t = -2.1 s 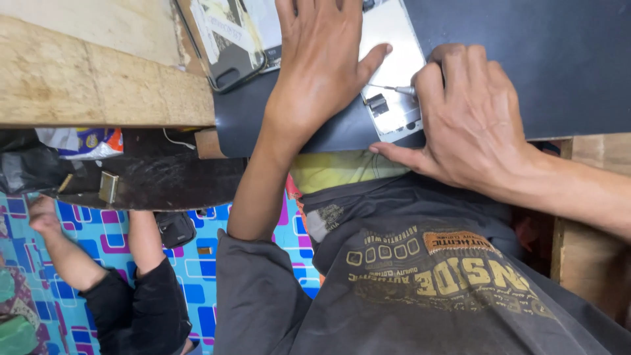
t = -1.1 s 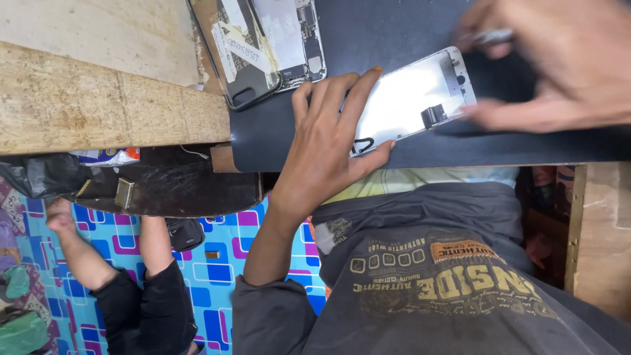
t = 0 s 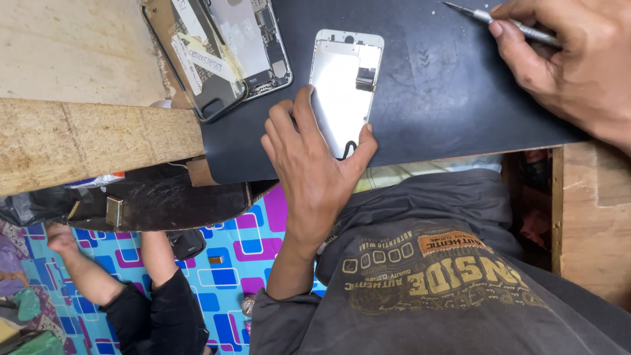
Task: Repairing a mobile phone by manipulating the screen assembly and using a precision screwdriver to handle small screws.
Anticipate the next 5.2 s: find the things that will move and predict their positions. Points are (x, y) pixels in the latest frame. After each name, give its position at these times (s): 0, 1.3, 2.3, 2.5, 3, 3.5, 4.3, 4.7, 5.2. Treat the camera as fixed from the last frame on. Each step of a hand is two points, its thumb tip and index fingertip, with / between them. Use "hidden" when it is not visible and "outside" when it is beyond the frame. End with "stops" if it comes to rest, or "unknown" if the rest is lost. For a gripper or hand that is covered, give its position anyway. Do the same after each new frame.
silver precision screwdriver: (508, 26) (513, 28) (452, 67) (448, 72) (446, 81) (438, 76) (436, 80) (445, 83) (443, 86)
left hand: (366, 127)/(308, 90) (366, 125)/(308, 90) (397, 117)/(374, 58) (400, 133)/(374, 60) (398, 148)/(377, 65) stops
right hand: (498, 13)/(497, 20) (498, 26)/(496, 21) (434, 68)/(443, 60) (434, 71)/(442, 63) (430, 80)/(439, 73) (425, 80)/(432, 68) (419, 84)/(427, 72) (432, 84)/(438, 75) (428, 88)/(436, 80)

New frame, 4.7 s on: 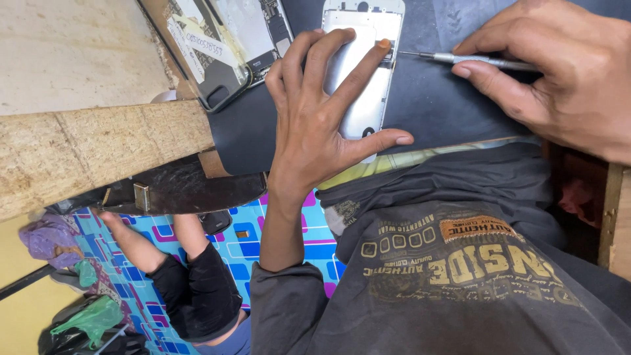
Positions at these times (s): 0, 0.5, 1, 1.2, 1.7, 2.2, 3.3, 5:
silver precision screwdriver: (471, 61) (469, 64) (469, 64) (468, 63) (466, 61) (469, 58) (466, 54) outside
left hand: (415, 137)/(386, 46) (415, 134)/(387, 46) (415, 135)/(387, 46) (416, 135)/(388, 46) (417, 133)/(388, 44) (419, 133)/(387, 45) (415, 140)/(380, 44) (365, 155)/(322, 108)
right hand: (455, 64)/(462, 51) (450, 68)/(460, 57) (447, 72)/(457, 56) (446, 71)/(458, 54) (444, 65)/(469, 53) (434, 66)/(463, 44) (429, 57)/(459, 45) outside

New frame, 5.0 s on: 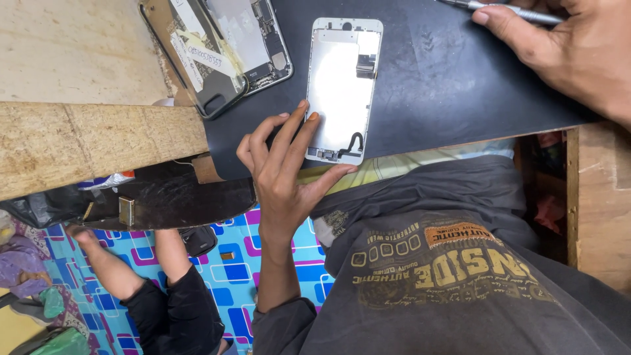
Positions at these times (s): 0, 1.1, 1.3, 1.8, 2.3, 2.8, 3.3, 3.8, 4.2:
white phone screen assembly with metal backplate: (342, 91) (355, 86) (355, 83) (356, 94) stops
silver precision screwdriver: (498, 10) (507, 13) (507, 13) (512, 15) (461, 116) (454, 122) (453, 126) (453, 128) (440, 134)
left hand: (356, 162)/(317, 118) (371, 157)/(331, 118) (374, 155)/(334, 118) (380, 155)/(339, 111) (398, 159)/(375, 125) (397, 161)/(386, 139) (400, 162)/(384, 130) (397, 157)/(386, 130) (396, 154)/(384, 129)
right hand: (481, 12)/outside (479, 18)/(489, 8) (481, 18)/(489, 6) (486, 21)/(495, 9) (447, 120)/(446, 105) (442, 129)/(439, 114) (440, 136)/(435, 119) (438, 136)/(434, 122) (432, 143)/(423, 124)

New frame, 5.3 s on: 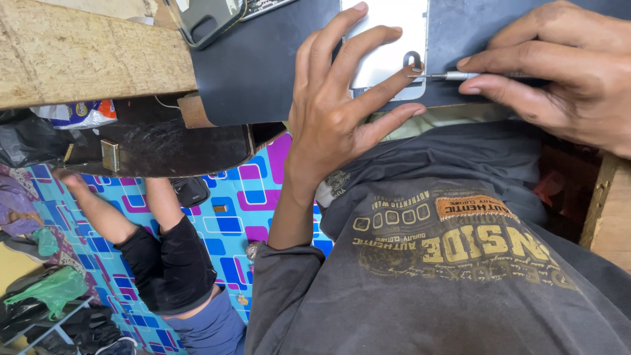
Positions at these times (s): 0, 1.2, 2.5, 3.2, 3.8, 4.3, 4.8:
silver precision screwdriver: (479, 76) (496, 79) (494, 74) (493, 73) (495, 71) (502, 65) (500, 70)
right hand: (465, 87)/(464, 65) (482, 86)/(480, 67) (475, 89)/(470, 59) (469, 95)/(475, 52) (467, 84)/(492, 65) (468, 81)/(499, 58) (470, 84)/(494, 67)

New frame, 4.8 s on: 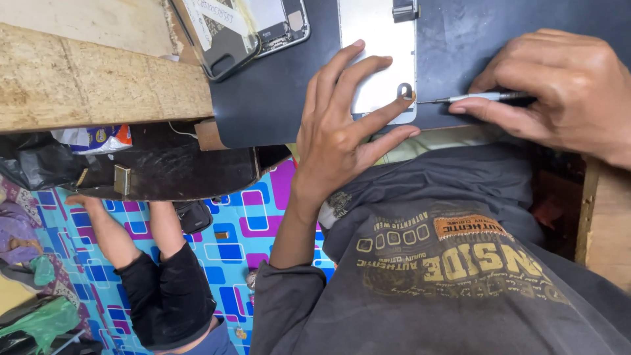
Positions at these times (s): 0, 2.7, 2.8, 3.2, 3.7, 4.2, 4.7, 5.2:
white phone screen assembly with metal backplate: (378, 47) (378, 47) (378, 47) (378, 47) (378, 47) (378, 47) (378, 47) (396, 18)
silver precision screwdriver: (480, 98) hidden hidden hidden outside stops
left hand: (421, 125)/(411, 100) (428, 55)/outside (428, 55)/outside (428, 59)/outside (434, 56)/outside (431, 59)/outside (430, 61)/outside (429, 60)/outside
right hand: (454, 110)/(475, 95) outside outside outside outside (495, 6)/outside (496, 4)/outside (507, 16)/(527, 3)

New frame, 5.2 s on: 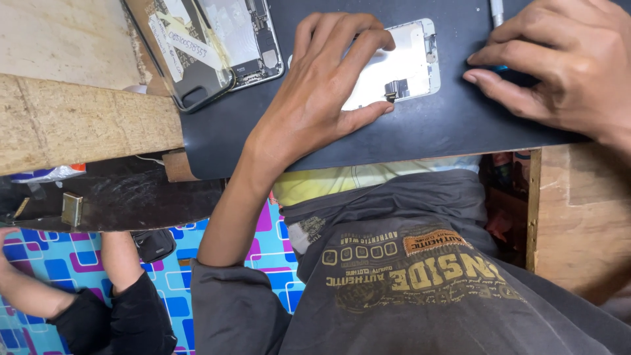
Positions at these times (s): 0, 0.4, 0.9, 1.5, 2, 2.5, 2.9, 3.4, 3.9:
white phone screen assembly with metal backplate: (365, 67) (367, 67) (370, 64) (365, 67) (367, 66) (367, 64) (376, 65) (364, 64) (363, 47)
small metal bracket: (431, 49) (432, 49) (433, 44) (431, 47) (431, 45) (438, 47) (444, 45) (445, 37) hidden
left hand: (395, 103)/(387, 51) (400, 104)/(387, 50) (401, 101)/(388, 43) (394, 107)/(380, 50) (398, 105)/(381, 45) (399, 104)/(371, 60) (397, 125)/(375, 65) (372, 181)/(386, 118) (305, 47)/(440, 25)
right hand: (458, 69)/(473, 59) (470, 66)/(484, 62) (524, 3)/outside (453, 48)/outside (454, 44)/(433, 11) (443, 66)/(436, 20) (444, 66)/(439, 14) (438, 58)/(443, 7) (480, 93)/(464, 73)

